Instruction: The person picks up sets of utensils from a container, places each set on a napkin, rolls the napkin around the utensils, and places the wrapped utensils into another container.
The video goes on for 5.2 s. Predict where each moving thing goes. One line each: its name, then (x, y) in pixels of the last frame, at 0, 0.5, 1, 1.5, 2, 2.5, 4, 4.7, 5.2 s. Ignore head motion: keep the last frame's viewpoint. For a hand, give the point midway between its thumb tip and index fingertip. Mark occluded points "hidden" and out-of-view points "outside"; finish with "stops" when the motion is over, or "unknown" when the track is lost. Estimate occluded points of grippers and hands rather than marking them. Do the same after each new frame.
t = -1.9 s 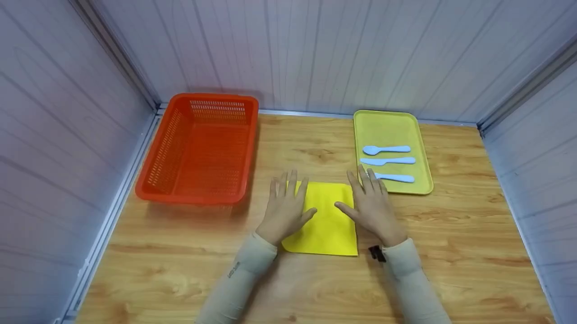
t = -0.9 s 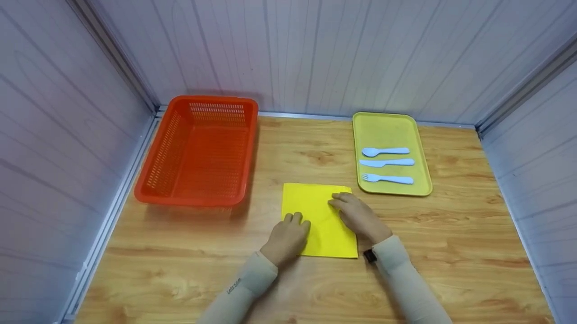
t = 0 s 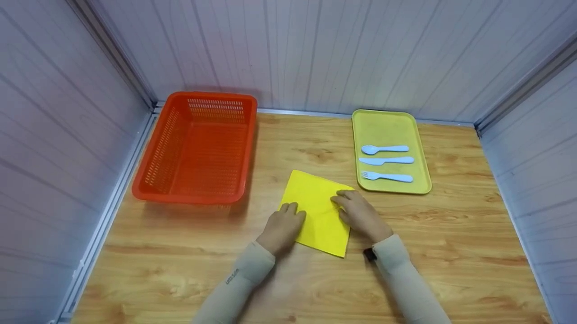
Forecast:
pale blue plastic fork: (387, 176) (387, 176) (387, 176) (387, 176) (387, 176) (387, 176) (382, 176) (361, 171) (330, 176)
left hand: (293, 219) (288, 211) (290, 204) (295, 202) (295, 202) (308, 198) (362, 198) (327, 200) (294, 201)
right hand: (332, 203) (333, 203) (334, 204) (334, 205) (334, 206) (339, 198) (380, 175) (359, 172) (328, 173)

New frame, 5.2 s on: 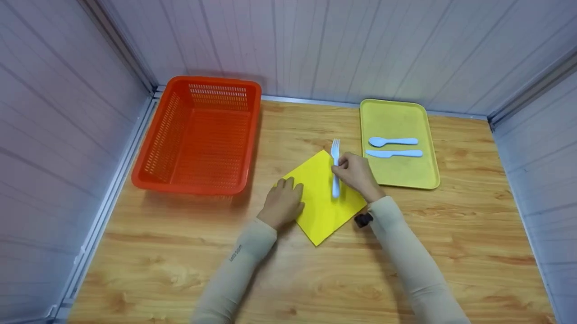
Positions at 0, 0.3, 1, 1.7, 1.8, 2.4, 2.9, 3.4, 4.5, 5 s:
pale blue plastic fork: (335, 168) (324, 168) (318, 168) stops
pale blue plastic knife: (395, 153) (395, 153) (395, 153) (395, 153) (395, 153) (395, 153) (393, 153) (392, 154) (372, 152) (341, 170)
left hand: (297, 193) (297, 194) (297, 194) (297, 194) (297, 194) (343, 185) (369, 187) (370, 187) (325, 186) (304, 191)
right hand: (333, 165) (322, 166) (316, 168) (316, 166) (316, 165) (357, 154) (392, 152) (391, 152) (373, 154) (338, 169)

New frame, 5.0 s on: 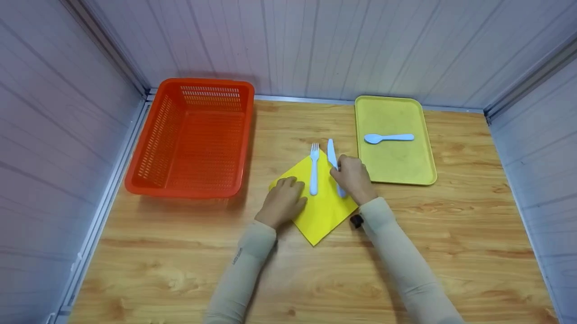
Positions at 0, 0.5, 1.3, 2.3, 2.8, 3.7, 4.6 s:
pale blue plastic knife: (336, 168) (327, 173) (321, 171) stops
pale blue plastic spoon: (389, 138) (389, 138) (389, 138) (389, 138) (389, 138) (386, 138) (371, 152)
left hand: (301, 190) (300, 193) (299, 193) (310, 185) (352, 180) (365, 187) (328, 182)
right hand: (334, 168) (325, 174) (320, 170) (330, 159) (375, 138) (386, 137) (370, 152)

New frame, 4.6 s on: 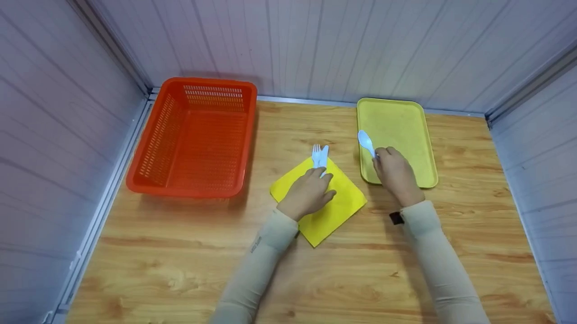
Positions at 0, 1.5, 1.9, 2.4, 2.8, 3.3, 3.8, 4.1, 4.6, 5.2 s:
yellow napkin: (318, 196) (318, 196) (318, 196) (318, 196) (318, 196) (318, 196) (318, 198) (318, 199) (318, 193) (319, 183)
pale blue plastic spoon: (373, 154) (325, 174) (324, 178) (330, 167) stops
left hand: (330, 183) (303, 200) (303, 201) (301, 212) (296, 212) (295, 212) (298, 207) (292, 203) (292, 199) (289, 187)
right hand: (372, 154) (328, 172) (328, 174) (335, 191) (334, 215) (334, 215) (334, 209) (335, 211) (339, 204) (343, 194)

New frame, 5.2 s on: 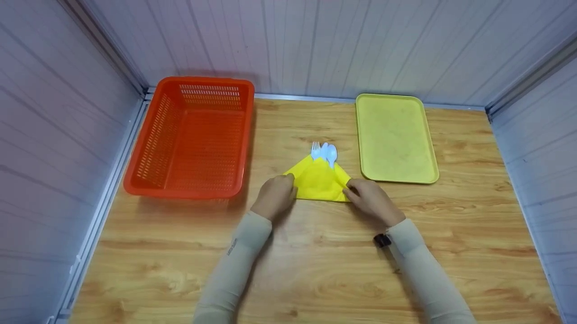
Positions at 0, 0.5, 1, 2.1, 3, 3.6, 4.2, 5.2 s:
left hand: (289, 185) (287, 180) (286, 178) (327, 194) stops
right hand: (343, 192) (343, 188) (343, 189) (343, 188) (344, 182) (344, 181) (343, 190) (333, 183)

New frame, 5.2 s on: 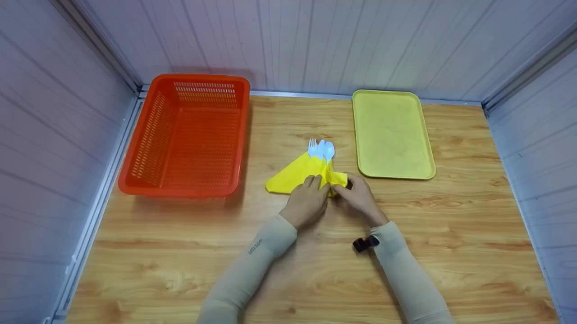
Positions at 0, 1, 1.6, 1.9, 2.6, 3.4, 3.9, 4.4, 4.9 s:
left hand: (324, 191) (319, 194) (316, 196) (313, 198) (317, 205) (310, 200) (307, 196) (284, 180) (277, 175)
right hand: (330, 180) (326, 182) (322, 185) (322, 186) (320, 187) (310, 183) stops

